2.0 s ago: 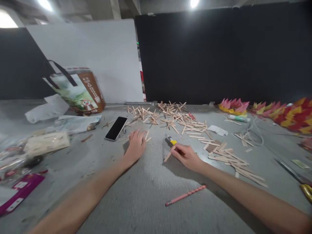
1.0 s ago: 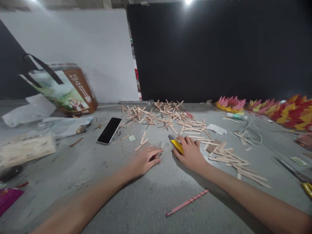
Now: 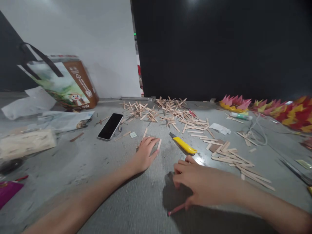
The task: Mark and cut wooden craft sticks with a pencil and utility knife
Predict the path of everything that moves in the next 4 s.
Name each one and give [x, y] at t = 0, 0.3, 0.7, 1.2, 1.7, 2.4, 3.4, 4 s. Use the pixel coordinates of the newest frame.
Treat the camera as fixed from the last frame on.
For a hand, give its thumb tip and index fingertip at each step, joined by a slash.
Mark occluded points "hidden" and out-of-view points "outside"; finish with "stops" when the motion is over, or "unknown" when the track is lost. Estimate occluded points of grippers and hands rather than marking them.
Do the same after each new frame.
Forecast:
pink pencil: [178, 208] [177, 210] [174, 153] [188, 144] [184, 152] [186, 152] [185, 154] [185, 155]
wooden craft stick: [159, 144] [160, 149] [161, 154] stops
yellow utility knife: [184, 144] [184, 144] [176, 139] [175, 139] [183, 140] stops
left hand: [159, 150]/[162, 141] [162, 155]/[165, 148] [163, 158]/[164, 147] [165, 163]/[165, 146] [164, 164]/[165, 145] [159, 168]/[164, 169] [165, 164]/[167, 150] [166, 165]/[167, 149]
right hand: [185, 208]/[183, 194] [182, 207]/[187, 207] [177, 144]/[178, 149] [182, 141]/[177, 140] [176, 148]/[172, 151] [174, 150]/[175, 156] [173, 154]/[172, 156] [173, 154]/[173, 158]

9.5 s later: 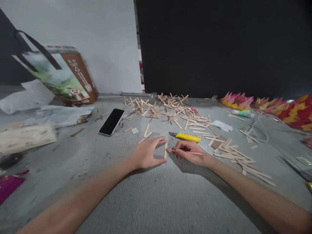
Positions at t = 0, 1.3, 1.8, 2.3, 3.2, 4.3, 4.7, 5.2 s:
pink pencil: [188, 153] [187, 153] [187, 153] [187, 153] [187, 153] [193, 144] [193, 143] [194, 152]
wooden craft stick: [166, 151] [165, 151] [165, 151] [165, 151] [166, 151] [160, 157] [169, 152] [170, 153]
left hand: [166, 162]/[167, 138] [166, 162]/[166, 138] [166, 161]/[166, 138] [166, 161]/[166, 138] [166, 162]/[166, 139] [158, 148]/[166, 151] [162, 151]/[164, 152] [163, 153]/[164, 154]
right hand: [174, 152]/[177, 155] [174, 152]/[177, 156] [173, 152]/[177, 155] [174, 152]/[177, 156] [174, 152]/[178, 156] [181, 139]/[175, 142] [182, 138]/[176, 140] [176, 149]/[176, 150]

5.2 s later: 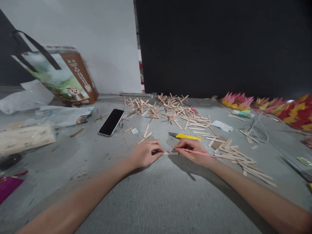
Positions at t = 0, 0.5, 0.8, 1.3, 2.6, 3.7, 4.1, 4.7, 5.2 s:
right hand: [176, 150]/[176, 151] [171, 155]/[174, 156] [171, 154]/[174, 155] [171, 155]/[175, 156] [172, 155]/[175, 156] [172, 156]/[176, 156] [171, 155]/[176, 156] [171, 156]/[176, 156] [175, 144]/[178, 147]

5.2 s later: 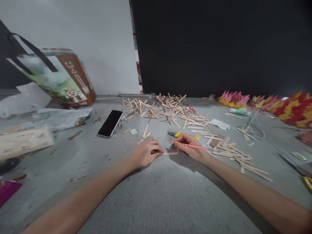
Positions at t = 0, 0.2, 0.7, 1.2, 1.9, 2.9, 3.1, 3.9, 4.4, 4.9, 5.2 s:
pink pencil: [193, 146] [193, 147] [193, 146] [192, 146] [195, 145] [194, 146] [193, 146] [193, 146] [192, 146] [191, 147] [188, 155]
wooden craft stick: [170, 153] [168, 157] [165, 156] [168, 157] [148, 136] [154, 137] [158, 142] [160, 143] [163, 150] [164, 152] [165, 153]
left hand: [162, 153]/[164, 155] [161, 151]/[163, 154] [155, 145]/[161, 145] [162, 152]/[160, 153] [150, 132]/[149, 135] [157, 139]/[155, 128] [161, 146]/[160, 131] [161, 150]/[161, 135] [164, 155]/[163, 141] [165, 158]/[166, 145] [165, 159]/[166, 146]
right hand: [174, 143]/[177, 146] [174, 142]/[176, 145] [174, 142]/[176, 144] [173, 142]/[176, 145] [176, 138]/[178, 142] [175, 140]/[177, 144] [175, 140]/[177, 144] [174, 141]/[178, 145] [174, 141]/[178, 144] [174, 143]/[177, 146] [170, 154]/[172, 156]

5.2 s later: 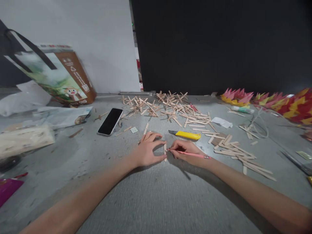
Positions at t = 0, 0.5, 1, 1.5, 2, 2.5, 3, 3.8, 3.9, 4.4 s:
pink pencil: [189, 154] [188, 154] [187, 153] [187, 153] [187, 153] [187, 153] [187, 153] [191, 148] [191, 150] [193, 148]
left hand: [166, 157]/[167, 144] [166, 157]/[167, 144] [166, 157]/[167, 144] [166, 157]/[166, 144] [166, 157]/[166, 144] [166, 157]/[167, 144] [166, 157]/[167, 144] [166, 158]/[168, 146] [168, 159]/[169, 147] [166, 154]/[163, 153]
right hand: [171, 153]/[173, 155] [170, 152]/[172, 155] [169, 153]/[173, 154] [169, 154]/[173, 155] [169, 153]/[173, 154] [169, 153]/[173, 154] [169, 154]/[173, 155] [173, 147]/[176, 149] [172, 148]/[174, 149] [173, 146]/[174, 145]

